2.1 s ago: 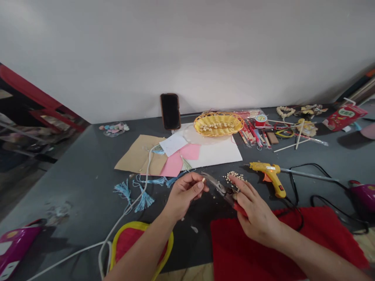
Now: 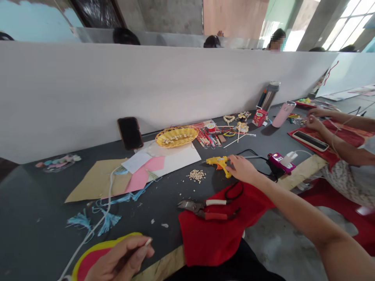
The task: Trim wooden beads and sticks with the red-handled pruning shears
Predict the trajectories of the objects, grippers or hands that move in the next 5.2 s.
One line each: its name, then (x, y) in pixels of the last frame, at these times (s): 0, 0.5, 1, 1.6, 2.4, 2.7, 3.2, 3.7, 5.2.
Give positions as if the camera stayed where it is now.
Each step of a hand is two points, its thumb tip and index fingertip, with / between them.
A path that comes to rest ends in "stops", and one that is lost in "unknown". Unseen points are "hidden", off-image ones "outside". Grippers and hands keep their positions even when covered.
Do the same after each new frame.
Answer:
red-handled pruning shears: (204, 209) (204, 209) (204, 209) (201, 211) (207, 197) (212, 176) (194, 165) (190, 184) (188, 186)
yellow hot glue gun: (221, 163) (226, 153) (230, 150) stops
short wooden stick: hidden hidden hidden (130, 251) (133, 219) (133, 208) (169, 174) (165, 178) (166, 178)
pink paddle fan with yellow rim: (103, 260) (103, 260) (103, 260) (106, 273) (111, 264) (105, 264) stops
right hand: (228, 166)/(227, 160) (228, 157)/(230, 152) (216, 179)/(208, 161) (209, 226)/(200, 208) (217, 202)/(214, 200) (214, 193)/(213, 188) (197, 177)/(191, 173) (201, 186)/(192, 186) (198, 187)/(190, 188)

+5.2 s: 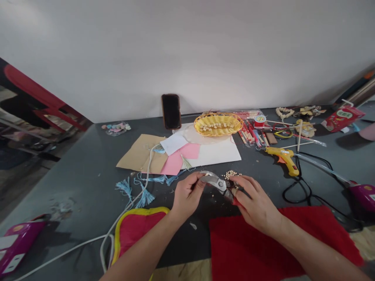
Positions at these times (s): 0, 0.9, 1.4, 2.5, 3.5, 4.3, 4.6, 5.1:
red-handled pruning shears: (226, 190) (227, 195) (228, 195) (229, 194) (231, 196) (230, 193) (230, 195) (229, 197)
short wooden stick: (204, 176) (206, 179) (206, 180) (206, 179) (208, 180) (207, 179) (205, 182) (206, 184)
left hand: (205, 179)/(211, 179) (206, 181)/(212, 184) (208, 181)/(214, 193) (208, 182)/(208, 187) (211, 184)/(204, 189) (209, 181)/(206, 187) (211, 182)/(207, 189) (210, 188)/(204, 192)
right hand: (239, 197)/(229, 194) (242, 207)/(226, 183) (243, 205)/(227, 181) (244, 203)/(228, 180) (244, 205)/(227, 183) (243, 201)/(228, 180) (244, 205)/(228, 183) (242, 201)/(227, 180)

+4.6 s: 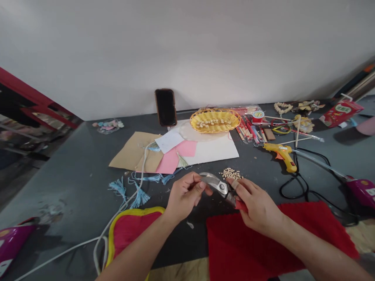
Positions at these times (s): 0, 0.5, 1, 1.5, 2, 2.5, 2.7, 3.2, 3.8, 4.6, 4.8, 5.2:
red-handled pruning shears: (227, 193) (227, 195) (227, 194) (227, 192) (227, 192) (227, 193) (227, 192) (226, 192) (227, 194) (233, 175) (233, 179) (227, 188)
short wooden stick: (201, 180) (202, 183) (201, 180) (203, 179) (201, 179) (203, 179) (201, 180) (202, 179) (201, 180) (205, 175) (201, 173) (201, 172)
left hand: (207, 181)/(203, 188) (206, 188)/(200, 191) (207, 182)/(200, 188) (208, 182)/(203, 187) (208, 181)/(202, 187) (208, 184)/(202, 190) (208, 181)/(203, 187) (207, 182)/(203, 187) (207, 182)/(200, 189) (205, 177)/(206, 179) (203, 175)/(203, 177) (202, 175)/(202, 178)
right hand: (242, 202)/(226, 181) (240, 199)/(224, 178) (242, 203)/(226, 181) (242, 198)/(226, 176) (241, 201)/(225, 179) (241, 201)/(224, 181) (240, 201)/(225, 181) (240, 198)/(225, 178) (240, 205)/(223, 184) (242, 187)/(235, 169) (242, 192)/(235, 188) (241, 198)/(229, 192)

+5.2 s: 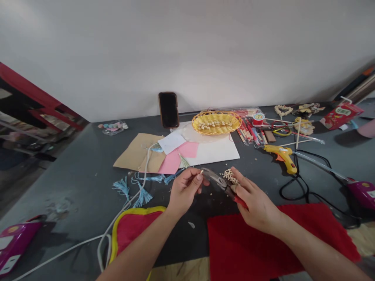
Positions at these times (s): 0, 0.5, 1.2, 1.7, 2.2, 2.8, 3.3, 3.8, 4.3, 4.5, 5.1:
red-handled pruning shears: (227, 188) (226, 188) (225, 189) (226, 191) (226, 193) (227, 194) (227, 191) (227, 193) (231, 178) (233, 178) (234, 175)
short wooden stick: (202, 173) (202, 175) (204, 174) (206, 176) (203, 177) (203, 178) (206, 177) (203, 179) (210, 180) (213, 181) hidden
left hand: (203, 175)/(203, 178) (205, 176)/(207, 178) (206, 177)/(208, 181) (206, 178)/(209, 186) (206, 179)/(208, 187) (208, 180)/(207, 186) (208, 180)/(204, 184) (209, 181)/(204, 187) (211, 182)/(209, 185) (212, 185)/(210, 185) (187, 142)/(187, 142)
right hand: (241, 199)/(229, 193) (240, 196)/(229, 191) (240, 196)/(228, 191) (241, 200)/(228, 178) (241, 202)/(226, 181) (243, 205)/(226, 185) (241, 199)/(227, 178) (242, 202)/(226, 185) (241, 189)/(231, 172) (240, 187)/(232, 172) (240, 186)/(233, 173)

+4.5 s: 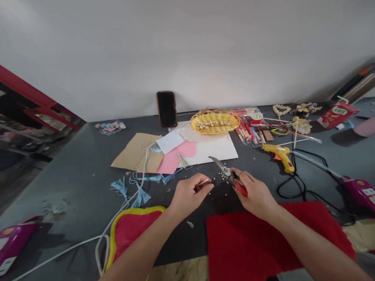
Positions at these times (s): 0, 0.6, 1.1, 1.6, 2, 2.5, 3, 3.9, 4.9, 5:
red-handled pruning shears: (231, 177) (233, 174) (242, 169) (243, 168) (242, 167) (241, 169) (238, 170) (237, 167) (240, 177) (240, 174)
longer wooden stick: hidden (191, 142) hidden hidden hidden hidden (210, 188) (193, 185) (195, 179) (195, 179)
left hand: (210, 184)/(209, 185) (185, 142)/(186, 142) (213, 162)/(213, 164) (218, 165)/(222, 165) (220, 168)/(225, 168) (217, 179)/(219, 178) (208, 193)/(211, 194) (194, 168)/(202, 164) (200, 174)/(203, 169) (200, 174)/(203, 169)
right hand: (238, 187)/(230, 172) (238, 185)/(232, 173) (242, 179)/(239, 165) (242, 178)/(239, 163) (242, 177)/(239, 162) (241, 179)/(237, 164) (239, 180)/(235, 166) (238, 180)/(233, 173) (243, 191)/(242, 184) (243, 189)/(241, 181)

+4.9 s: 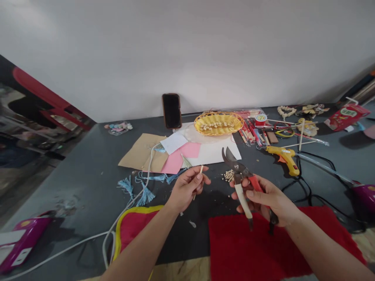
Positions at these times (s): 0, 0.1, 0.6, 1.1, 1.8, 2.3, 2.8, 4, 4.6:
red-handled pruning shears: (243, 178) (243, 176) (240, 177) (229, 185) (227, 187) (230, 191) stops
longer wooden stick: (198, 180) (198, 180) (200, 176) (204, 175) (206, 175) (209, 178) stops
left hand: (203, 175)/(206, 170) (203, 175)/(206, 170) (203, 175)/(208, 171) (206, 177)/(210, 176) (207, 177)/(212, 181) (209, 181)/(213, 189) (210, 182)/(214, 189) (211, 182)/(206, 187) (211, 181)/(206, 188)
right hand: (246, 193)/(245, 186) (246, 191)/(244, 182) (244, 191)/(239, 185) (245, 191)/(235, 189) (241, 194)/(230, 190) (243, 198)/(229, 179) (243, 198)/(229, 184) stops

